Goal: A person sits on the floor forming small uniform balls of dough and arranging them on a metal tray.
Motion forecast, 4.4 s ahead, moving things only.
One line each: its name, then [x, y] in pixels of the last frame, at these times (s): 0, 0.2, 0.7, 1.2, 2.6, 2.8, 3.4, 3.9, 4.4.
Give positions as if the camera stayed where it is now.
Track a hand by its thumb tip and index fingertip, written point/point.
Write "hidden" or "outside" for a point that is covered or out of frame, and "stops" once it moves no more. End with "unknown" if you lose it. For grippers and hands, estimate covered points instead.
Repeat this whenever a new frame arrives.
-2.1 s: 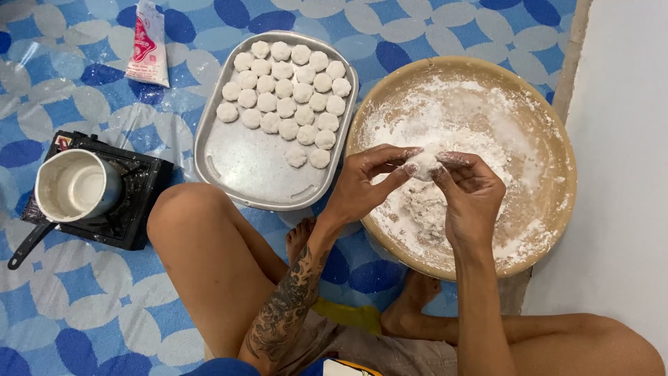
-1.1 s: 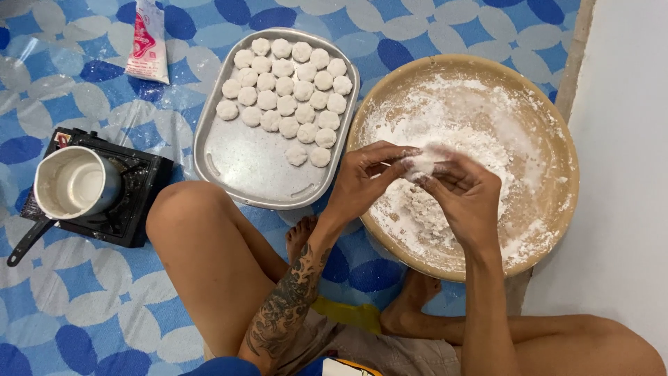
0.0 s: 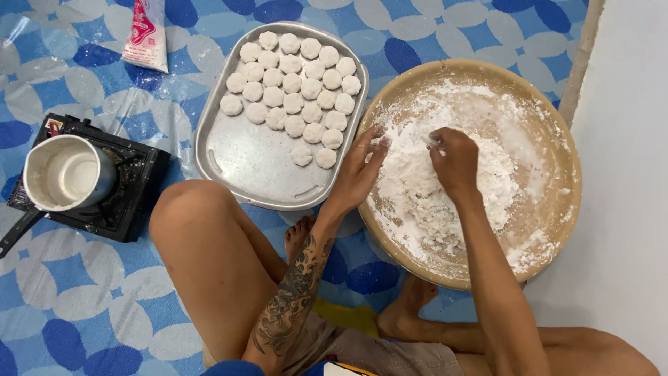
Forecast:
small floured dough ball: [433, 142] [423, 152] [428, 145] [429, 142] [407, 145] [421, 167] [428, 176] stops
left hand: [385, 146]/[380, 128] [386, 148]/[378, 128] [387, 153]/[378, 128] [384, 151]/[377, 130] [400, 155]/[396, 135] [415, 162]/[418, 151] [422, 179]/[421, 164] [421, 174]/[420, 160] [427, 184]/[426, 162]
right hand: [433, 149]/[432, 137] [436, 158]/[421, 153] [430, 153]/[428, 139] [432, 149]/[430, 138] [413, 159]/[416, 143] [425, 172]/[428, 159] [436, 181]/[438, 170] stops

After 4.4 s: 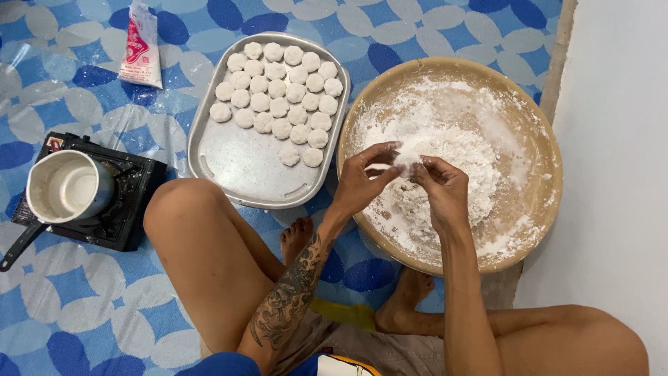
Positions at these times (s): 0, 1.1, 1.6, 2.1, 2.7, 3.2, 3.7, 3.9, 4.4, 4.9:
left hand: [403, 168]/[401, 147] [401, 165]/[402, 150] [400, 164]/[399, 145] [399, 166]/[397, 144] [395, 158]/[404, 142] [402, 169]/[402, 133] [395, 164]/[402, 128] [400, 171]/[407, 134] [400, 174]/[413, 144] [401, 172]/[408, 134]

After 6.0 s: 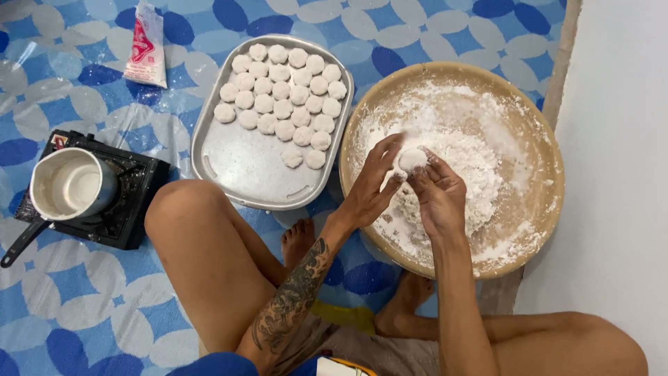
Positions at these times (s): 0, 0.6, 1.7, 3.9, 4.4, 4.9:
small floured dough ball: [412, 160] [416, 165] [406, 163] [278, 145] stops
left hand: [400, 174]/[407, 138] [400, 176]/[408, 134] [394, 168]/[401, 150] [389, 179]/[390, 156] [394, 186]/[397, 166] [398, 209]/[403, 177]

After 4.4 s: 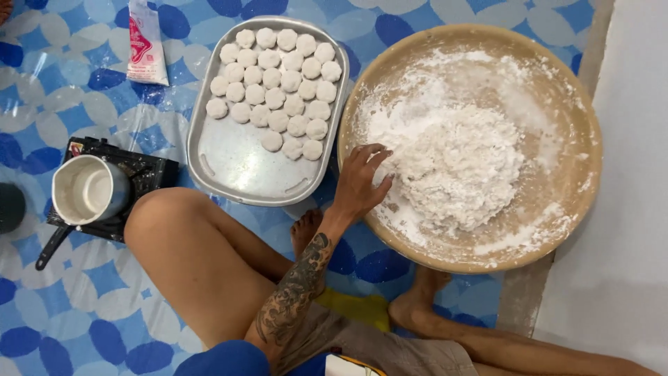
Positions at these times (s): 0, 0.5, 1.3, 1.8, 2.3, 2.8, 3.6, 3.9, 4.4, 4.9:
left hand: [390, 174]/[392, 151] [396, 198]/[400, 163] [389, 188]/[394, 148] [397, 183]/[390, 157] [401, 191]/[381, 145] [365, 199]/[330, 185] [361, 189]/[326, 163] [357, 192]/[327, 164] [358, 191]/[329, 162] [395, 196]/[396, 164]

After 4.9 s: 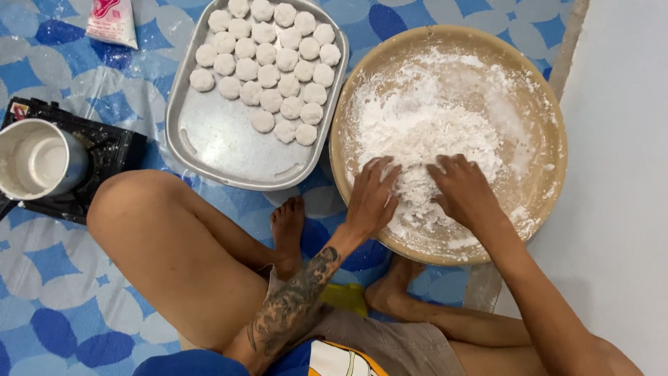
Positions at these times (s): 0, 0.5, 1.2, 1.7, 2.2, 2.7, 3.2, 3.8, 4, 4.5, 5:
small floured dough lump: hidden hidden hidden hidden [446, 189] [458, 184] [472, 176] [420, 118] [404, 117] [412, 109] [409, 115]
left hand: [397, 196]/[402, 165] [402, 201]/[412, 164] [401, 194]/[409, 166] [398, 193]/[406, 166] [400, 192]/[408, 167] [400, 191]/[407, 165] [403, 191]/[411, 166] [390, 175]/[394, 149] [383, 171]/[389, 149] [382, 174]/[390, 150] [376, 173]/[384, 147]
right hand: [441, 198]/[431, 168] [444, 192]/[421, 181] [449, 195]/[444, 184] [425, 200]/[434, 172] [432, 198]/[439, 185] [442, 197]/[431, 182] [460, 188]/[461, 173] [416, 127]/[413, 111] [405, 120]/[404, 114] [414, 114]/[412, 105] [407, 123]/[403, 109]

